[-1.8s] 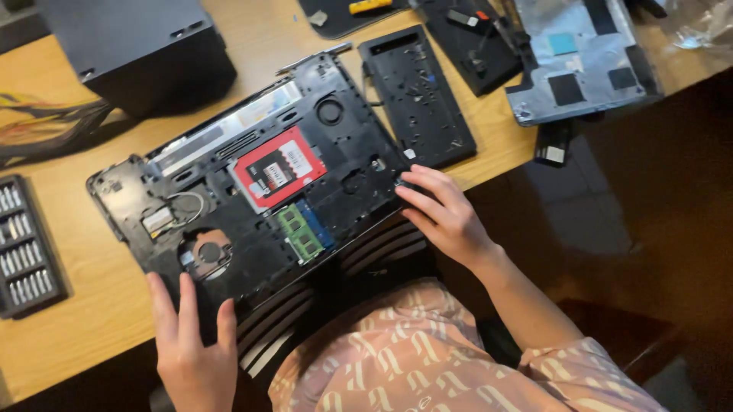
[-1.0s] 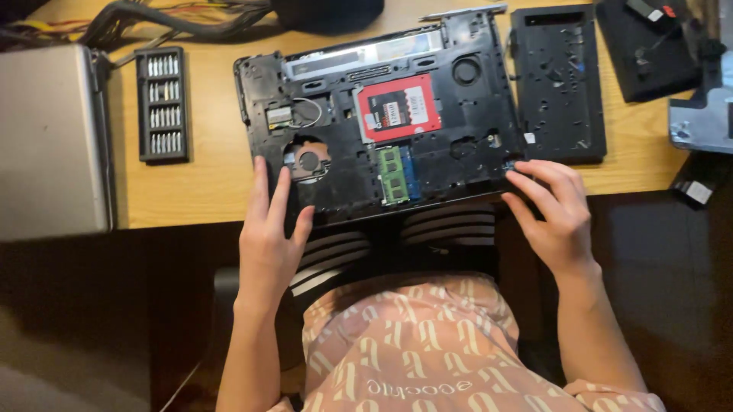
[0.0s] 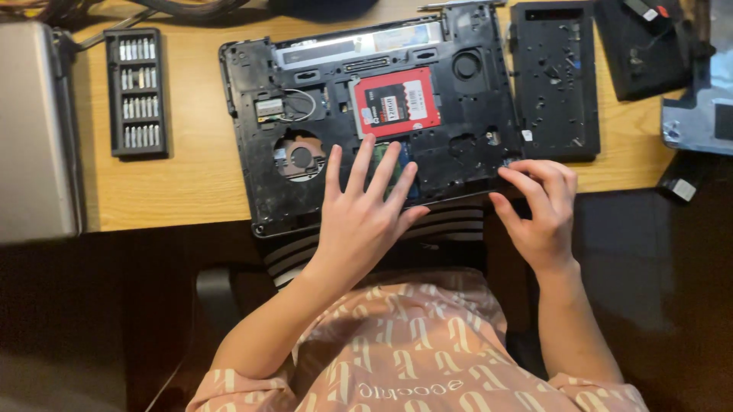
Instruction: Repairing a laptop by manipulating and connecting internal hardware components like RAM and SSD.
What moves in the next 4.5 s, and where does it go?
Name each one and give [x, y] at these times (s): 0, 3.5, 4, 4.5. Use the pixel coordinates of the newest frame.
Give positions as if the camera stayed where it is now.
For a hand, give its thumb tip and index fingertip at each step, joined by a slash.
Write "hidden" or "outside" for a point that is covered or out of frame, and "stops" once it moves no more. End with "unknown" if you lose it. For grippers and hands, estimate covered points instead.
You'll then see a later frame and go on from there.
laptop bottom cover with silver lining: [707, 97] hidden outside outside
left hand: [424, 214]/[412, 168] [407, 211]/[409, 167] [403, 214]/[403, 173] [402, 221]/[402, 174]

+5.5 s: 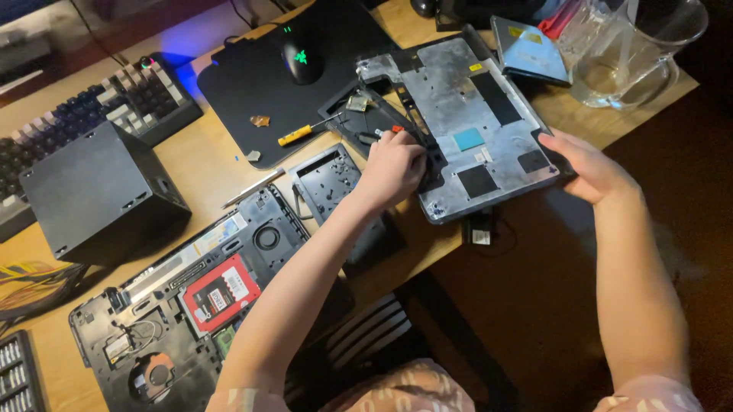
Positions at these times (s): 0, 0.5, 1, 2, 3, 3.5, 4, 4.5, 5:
laptop bottom cover with silver lining: [472, 120] [468, 86] [473, 86] [475, 78] [413, 152] stops
black coin-cell battery with red wire: hidden hidden hidden hidden hidden [244, 320] [258, 339] [270, 354] [280, 367]
left hand: [420, 160]/[420, 160] [430, 149]/[431, 130] [427, 143]/[449, 124] [429, 118]/[434, 114] [320, 196]/[321, 168] [236, 342]/[231, 328] [251, 409]/[236, 401] [267, 396]/[246, 392] [279, 378]/[277, 351]
right hand: [542, 140]/[524, 135] [569, 154]/[528, 138] [546, 146]/[540, 143] [565, 145]/[559, 138] unknown

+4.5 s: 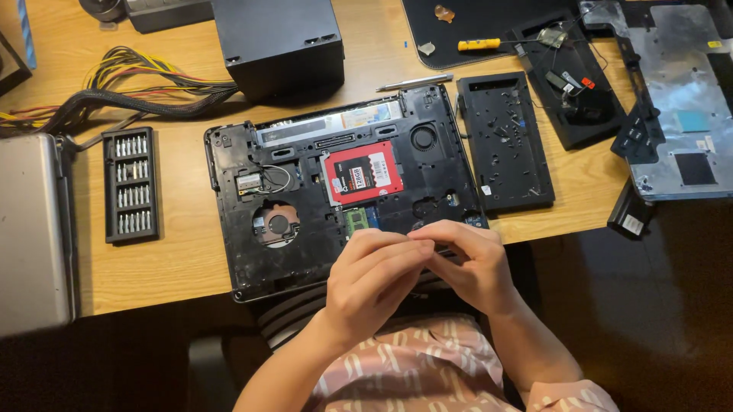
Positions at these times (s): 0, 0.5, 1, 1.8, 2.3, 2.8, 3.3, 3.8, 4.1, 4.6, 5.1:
black coin-cell battery with red wire: [426, 226] [412, 245] [384, 283] [393, 281] hidden hidden hidden [386, 290] [449, 247] [458, 245] [422, 207]
left hand: [419, 261]/[421, 245] [409, 255]/[413, 230] [371, 290]/[362, 259] [386, 277]/[394, 265] [383, 335]/[385, 316] [387, 324]/[392, 315] [375, 321]/[389, 318] [384, 305]/[375, 295] [422, 275]/[415, 231] [445, 252]/[442, 238] [408, 232]/[409, 215]
right hand: [418, 251]/[419, 233] [447, 258]/[438, 254] [423, 292]/[420, 286] [419, 282]/[404, 291] [382, 333]/[374, 329] [378, 328]/[381, 317] [383, 329]/[379, 315] [399, 296]/[397, 283] [469, 246]/[465, 241] [490, 257]/[476, 257] [461, 212]/[463, 205]

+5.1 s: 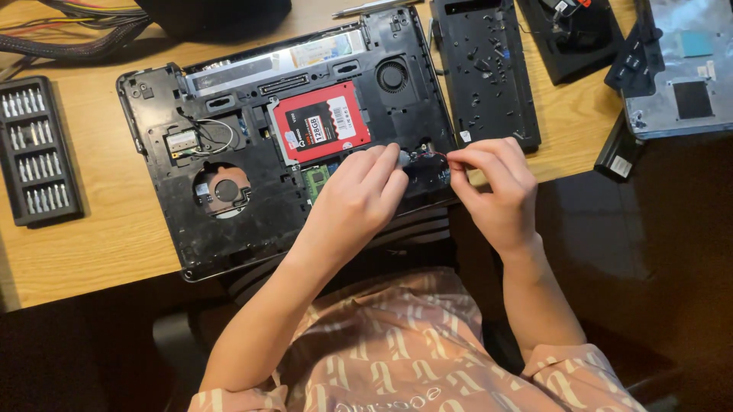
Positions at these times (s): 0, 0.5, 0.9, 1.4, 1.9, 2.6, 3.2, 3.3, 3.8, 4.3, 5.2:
black coin-cell battery with red wire: [408, 158] [409, 158] [414, 153] [429, 154] [424, 151] [424, 150] [419, 144] [419, 142] [416, 144] [415, 145] [409, 145]
left hand: [393, 189]/[394, 170] [404, 188]/[394, 169] [408, 189]/[408, 156] [420, 164]/[415, 153] [415, 157]/[411, 141] [412, 159]/[409, 140] [407, 156]/[405, 140] [408, 157]/[406, 139] [407, 156]/[402, 141] [404, 159]/[401, 142] [399, 170]/[399, 145]
right hand: [453, 161]/[456, 155] [459, 170]/[462, 156] [464, 160]/[459, 150] [462, 160]/[458, 151] [470, 154]/[464, 154] [462, 162]/[457, 165] [451, 145]/[450, 139] [442, 149]/[442, 140] [432, 151]/[435, 140] [434, 151]/[436, 141] [448, 155]/[438, 132]

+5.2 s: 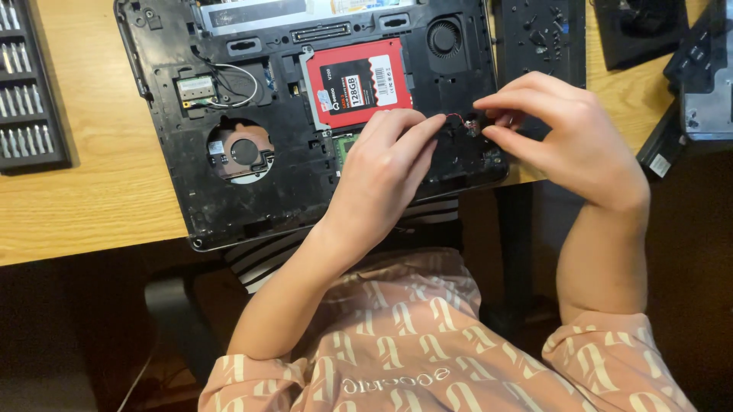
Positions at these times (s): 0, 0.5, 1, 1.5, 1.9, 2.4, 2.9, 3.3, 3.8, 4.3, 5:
black coin-cell battery with red wire: [447, 118] [451, 127] [447, 131] [444, 135] [439, 133] [433, 139] [439, 136] [443, 136] stops
left hand: [432, 147]/[438, 118] [446, 160]/[443, 131] [453, 168]/[442, 128] [439, 166]/[438, 143] [412, 178]/[428, 136] [416, 180]/[426, 143] [435, 182]/[426, 139] [436, 185]/[432, 139] [435, 180]/[437, 135] [433, 181]/[435, 138] [433, 176]/[431, 131]
right hand: [489, 135]/[481, 107] [481, 127]/[473, 116] [479, 132]/[470, 117] [483, 140]/[476, 127] [478, 152]/[470, 129] [482, 148]/[474, 133] [487, 141]/[482, 126] [483, 150]/[476, 131] [493, 144]/[488, 131] [492, 144]/[482, 129] [501, 132]/[490, 119]

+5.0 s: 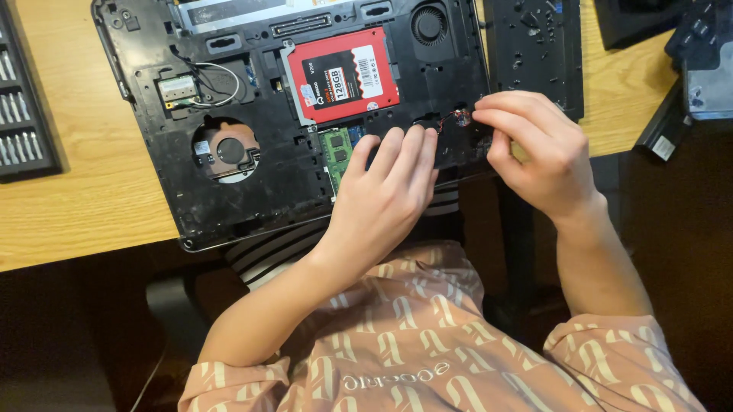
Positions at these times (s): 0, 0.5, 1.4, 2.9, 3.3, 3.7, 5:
left hand: [428, 171]/[424, 126] [428, 168]/[428, 126] [365, 158]/[370, 124] [436, 169]/[430, 127] [419, 153]/[427, 127] [402, 173]/[419, 136] [395, 172]/[414, 135]
right hand: [496, 125]/[484, 112] [474, 158]/[461, 140] [439, 169]/[438, 138] [515, 145]/[507, 139] [473, 162]/[465, 143] [440, 148]/[436, 128] unknown

